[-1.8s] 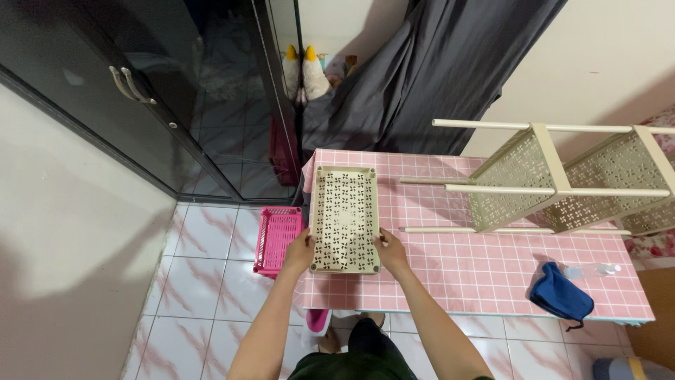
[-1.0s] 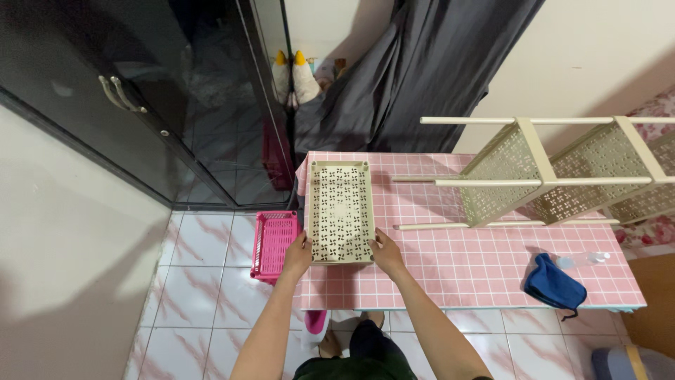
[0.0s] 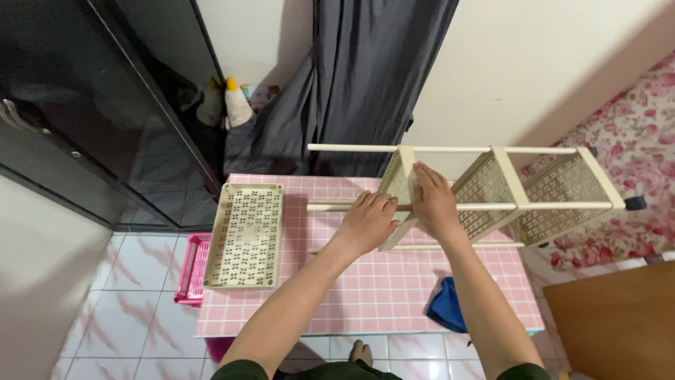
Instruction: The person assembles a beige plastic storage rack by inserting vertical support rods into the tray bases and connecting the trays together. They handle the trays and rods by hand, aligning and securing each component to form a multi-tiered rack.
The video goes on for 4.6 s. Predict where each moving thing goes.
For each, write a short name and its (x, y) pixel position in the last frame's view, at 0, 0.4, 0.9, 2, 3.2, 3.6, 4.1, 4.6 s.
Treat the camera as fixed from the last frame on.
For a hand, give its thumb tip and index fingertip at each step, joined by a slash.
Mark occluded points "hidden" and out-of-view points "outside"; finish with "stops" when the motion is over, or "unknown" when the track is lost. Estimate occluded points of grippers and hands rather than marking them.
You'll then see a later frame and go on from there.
beige support rod: (356, 207) (346, 206) (341, 209) (323, 231) (277, 242) (278, 237) hidden hidden
left hand: (398, 225)/(395, 203) (399, 212)/(393, 211) (400, 213)/(389, 215) (316, 195)/(320, 191) (275, 252)/(274, 247) (271, 252)/(272, 243) (283, 228)/(276, 209) (318, 207)/(312, 181)
right hand: (417, 183)/(417, 166) (407, 184)/(403, 166) (404, 185)/(400, 168) (332, 268)/(333, 259) (281, 274)/(287, 260) (275, 275)/(278, 258) (306, 234)/(311, 210) (367, 197)/(372, 172)

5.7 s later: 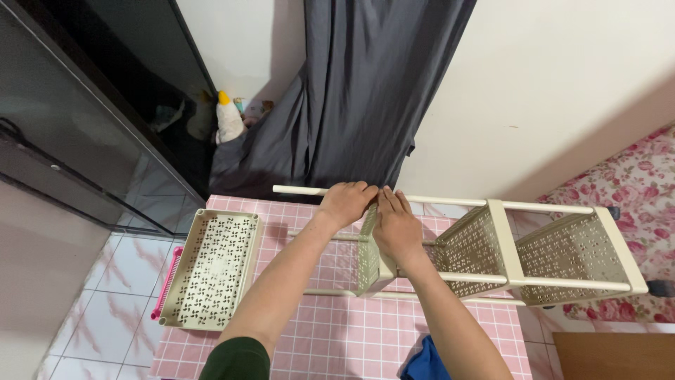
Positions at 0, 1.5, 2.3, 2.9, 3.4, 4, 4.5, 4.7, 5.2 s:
beige support rod: (321, 191) (306, 233) (243, 261) (248, 270) (247, 271) (234, 276) stops
left hand: (370, 200)/(372, 192) (306, 244)/(313, 230) (235, 295)/(239, 288) (241, 302)/(242, 300) (240, 310)/(240, 292) (282, 293)/(272, 271) (364, 295)/(355, 273) (376, 287)/(370, 274) (380, 272)/(381, 270)
right hand: (381, 213)/(382, 192) (317, 216)/(321, 206) (246, 281)/(254, 265) (262, 300)/(270, 288) (261, 301)/(269, 287) (315, 279)/(322, 260) (463, 305)/(466, 306) (489, 298)/(507, 289) (489, 278)/(508, 270)

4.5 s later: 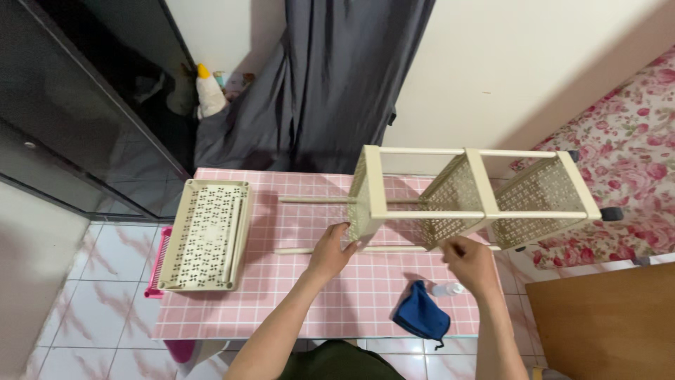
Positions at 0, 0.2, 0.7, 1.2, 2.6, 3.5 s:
beige multi-tier rack: (461, 198) (461, 199) (467, 195) (461, 202) (438, 207) (438, 208)
left hand: (356, 242)/(346, 224) (366, 235)/(360, 225) (369, 221)/(370, 220) (370, 179)/(365, 182) (353, 190)/(345, 188) (341, 253)/(341, 251)
right hand: (444, 244)/(447, 245) (467, 238)/(482, 229) (466, 221)/(482, 213) (462, 185)/(472, 180) (428, 177)/(443, 161) (346, 230)/(353, 208)

